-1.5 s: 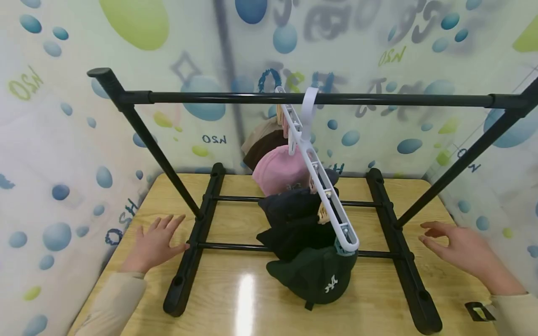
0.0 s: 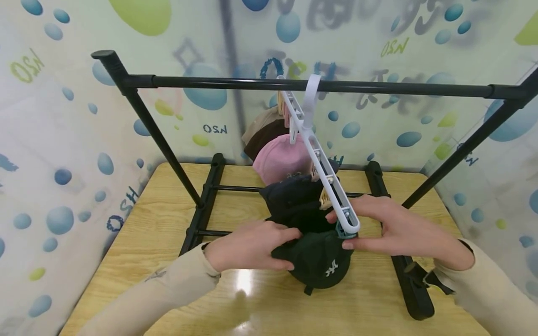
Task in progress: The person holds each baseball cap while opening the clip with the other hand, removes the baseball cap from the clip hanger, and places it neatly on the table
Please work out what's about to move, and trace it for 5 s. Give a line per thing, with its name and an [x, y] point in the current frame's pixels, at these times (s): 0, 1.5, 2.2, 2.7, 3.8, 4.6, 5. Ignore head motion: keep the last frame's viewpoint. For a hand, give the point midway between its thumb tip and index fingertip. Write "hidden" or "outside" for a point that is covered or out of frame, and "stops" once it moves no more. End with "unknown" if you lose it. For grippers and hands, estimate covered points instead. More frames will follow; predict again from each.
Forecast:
dark green NY baseball cap: [318, 259] [304, 259] [295, 262] [265, 258] [205, 217] [210, 211] [215, 220]
left hand: [291, 258] [297, 251] [279, 251] [250, 242] [192, 196] [192, 186] [187, 195]
right hand: [333, 235] [328, 231] [336, 225] [347, 224] [362, 222] stops

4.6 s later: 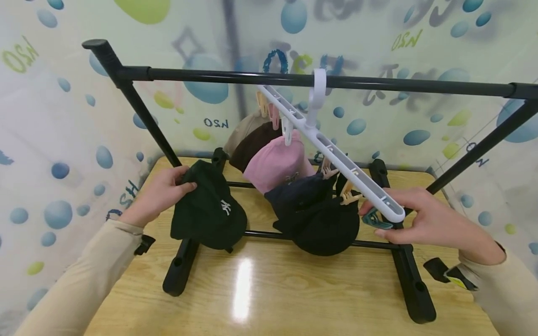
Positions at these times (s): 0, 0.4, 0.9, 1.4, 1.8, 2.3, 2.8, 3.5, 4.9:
dark green NY baseball cap: [208, 210] [215, 218] [222, 229] [222, 233] [219, 244] stops
black baseball cap: [322, 228] [322, 228] [322, 228] [322, 228] [322, 228] [322, 228] [322, 228] [322, 228] [305, 247]
left hand: [190, 184] [185, 192] [184, 209] [177, 215] [172, 211] [170, 208] [174, 209] [188, 209] [262, 232]
right hand: [367, 224] [369, 224] [371, 223] [373, 222] [373, 221] [366, 199] [346, 207] [325, 215] [319, 211]

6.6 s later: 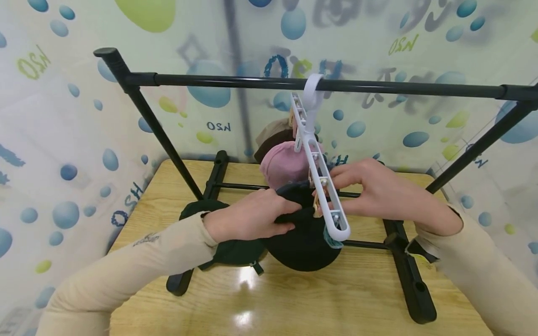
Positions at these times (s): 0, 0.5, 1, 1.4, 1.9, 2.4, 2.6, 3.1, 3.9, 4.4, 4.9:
black baseball cap: [301, 239] [291, 240] [288, 246] [273, 249] [250, 246] [232, 241] [229, 237] [229, 226] [238, 225] [239, 229] [239, 230]
white clip hanger: [312, 147] [314, 147] [318, 147] [320, 147] [326, 146] [330, 144] stops
left hand: [288, 226] [280, 227] [273, 232] [259, 235] [231, 232] [216, 225] [212, 220] [208, 205] [213, 207] [205, 213] [203, 215]
right hand: [316, 208] [321, 202] [331, 196] [335, 200] [363, 193] [372, 183] [377, 183] [377, 182] [376, 186] [373, 184] [373, 183]

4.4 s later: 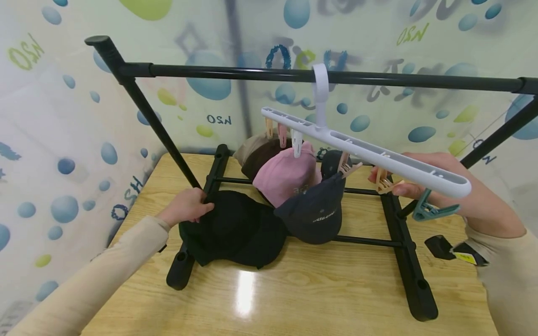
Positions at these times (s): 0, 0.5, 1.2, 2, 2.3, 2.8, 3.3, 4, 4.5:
black baseball cap: [235, 229] [236, 229] [244, 240] stops
left hand: [204, 209] [203, 211] [213, 202] [289, 214] [297, 217] stops
right hand: [378, 182] [377, 182] [370, 186] [369, 187] [368, 186] [362, 187] [359, 167] [335, 175] [341, 172]

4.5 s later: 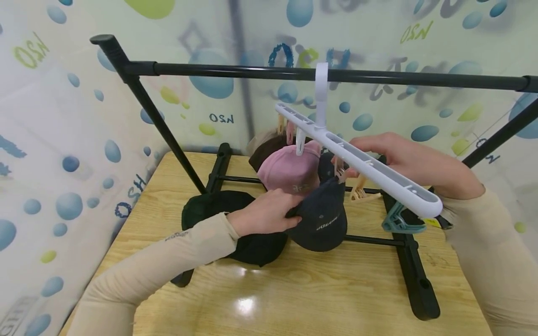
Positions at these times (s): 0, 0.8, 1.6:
navy baseball cap with lettering: [319, 217] [317, 214] [304, 226]

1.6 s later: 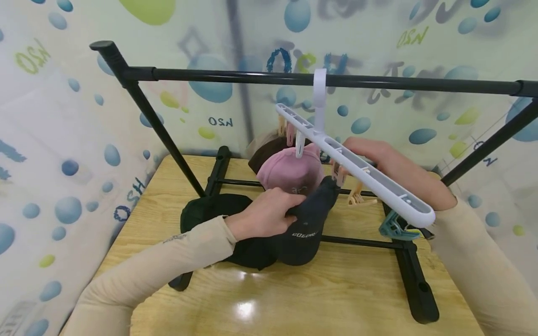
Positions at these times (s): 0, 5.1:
navy baseball cap with lettering: [301, 229] [251, 228]
white clip hanger: [330, 147] [344, 143]
left hand: [294, 215] [205, 218]
right hand: [338, 171] [354, 171]

